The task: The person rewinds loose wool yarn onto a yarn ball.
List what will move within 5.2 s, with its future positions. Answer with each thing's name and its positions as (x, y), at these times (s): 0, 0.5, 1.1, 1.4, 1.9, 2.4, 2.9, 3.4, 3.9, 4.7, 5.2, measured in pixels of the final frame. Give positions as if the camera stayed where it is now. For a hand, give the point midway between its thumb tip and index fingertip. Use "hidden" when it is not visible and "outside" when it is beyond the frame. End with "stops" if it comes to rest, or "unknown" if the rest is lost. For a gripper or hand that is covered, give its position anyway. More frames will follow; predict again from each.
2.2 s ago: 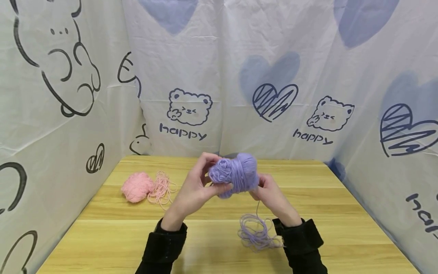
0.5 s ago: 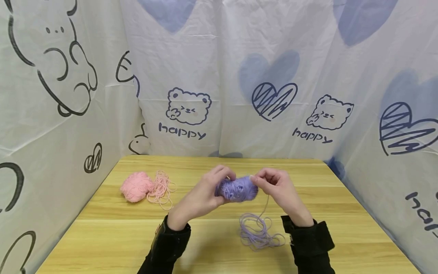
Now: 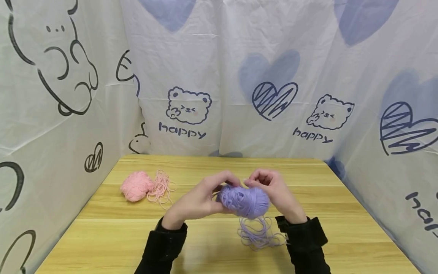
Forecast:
purple yarn ball: (244, 201) (241, 190) (233, 173) (226, 163) (222, 163) (231, 181) (237, 195) (239, 195) (231, 176) (227, 167) (223, 163)
left hand: (236, 201) (230, 189) (223, 172) (216, 163) (214, 165) (225, 183) (231, 196) (228, 194) (220, 176) (217, 167) (215, 166)
right hand: (246, 186) (244, 185) (246, 187) (238, 189) (236, 191) (247, 185) (249, 182) (241, 185) (249, 191) (235, 187) (237, 188)

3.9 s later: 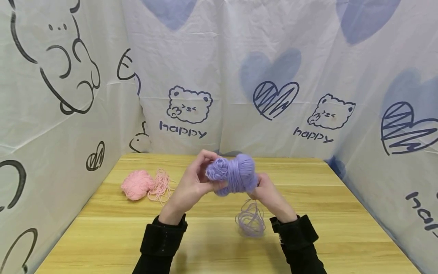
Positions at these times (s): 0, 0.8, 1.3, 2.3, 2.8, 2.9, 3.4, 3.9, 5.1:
purple yarn ball: (233, 175) (228, 167) (224, 163) (238, 191) (240, 194) (240, 195) (246, 202) (240, 173) (225, 154)
left hand: (221, 175) (218, 167) (216, 165) (232, 191) (231, 195) (231, 195) (231, 199) (223, 178) (216, 167)
right hand: (250, 191) (236, 186) (239, 187) (254, 181) (262, 177) (264, 176) (259, 174) (240, 175) (238, 186)

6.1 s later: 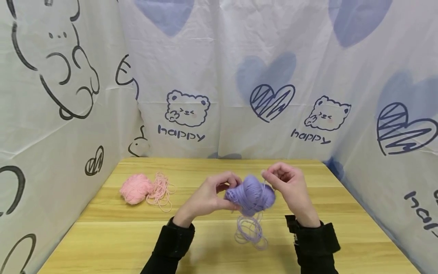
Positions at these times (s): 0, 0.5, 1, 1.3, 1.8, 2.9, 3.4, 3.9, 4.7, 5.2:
purple yarn ball: (250, 196) (249, 194) (243, 180) (237, 171) (225, 159) (249, 190) (250, 193) (237, 172) (228, 162) (243, 183)
left hand: (234, 201) (230, 199) (225, 190) (221, 182) (214, 173) (233, 199) (229, 198) (220, 184) (217, 178) (229, 194)
right hand: (264, 176) (250, 181) unknown

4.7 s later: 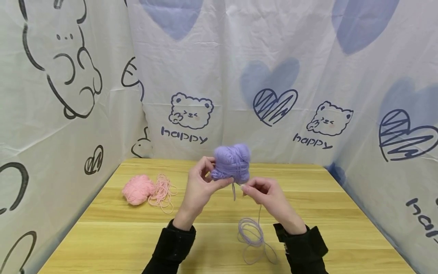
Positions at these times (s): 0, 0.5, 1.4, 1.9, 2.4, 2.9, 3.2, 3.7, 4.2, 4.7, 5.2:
purple yarn ball: (231, 164) (246, 184) (250, 190) (235, 169) (228, 161) (245, 180) (252, 193) (252, 199) (241, 175) (227, 161) (245, 180)
left hand: (220, 179) (232, 195) (227, 198) (220, 182) (217, 177) (230, 191) (234, 201) (230, 204) (222, 187) (216, 177) (230, 190)
right hand: (242, 191) (264, 183) (248, 181) (241, 192) (236, 194) (264, 182) (268, 181) (252, 187) (244, 189) (239, 194) (261, 185)

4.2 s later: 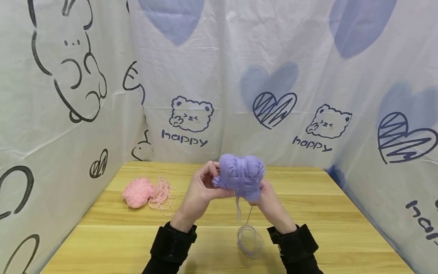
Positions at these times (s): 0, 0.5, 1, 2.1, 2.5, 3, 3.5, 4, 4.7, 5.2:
purple yarn ball: (241, 177) (228, 163) (245, 182) (245, 182) (231, 165) (237, 173) (251, 195) (255, 200) (235, 168) (233, 168)
left hand: (223, 188) (217, 178) (231, 192) (225, 193) (218, 181) (224, 185) (234, 202) (232, 205) (220, 185) (222, 182)
right hand: (244, 190) (240, 196) (261, 186) (244, 181) (239, 194) (248, 191) (264, 186) (260, 185) (243, 195) (243, 195)

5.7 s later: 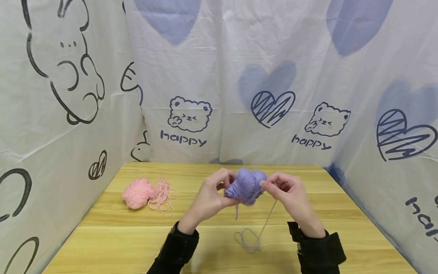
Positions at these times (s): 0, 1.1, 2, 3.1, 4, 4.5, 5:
purple yarn ball: (246, 186) (233, 168) (243, 180) (238, 176) (241, 179) (253, 202) (240, 177)
left hand: (231, 198) (218, 186) (228, 191) (221, 191) (227, 191) (232, 209) (221, 191)
right hand: (263, 187) (243, 192) (256, 190) (244, 193) (253, 191) (264, 186) unknown

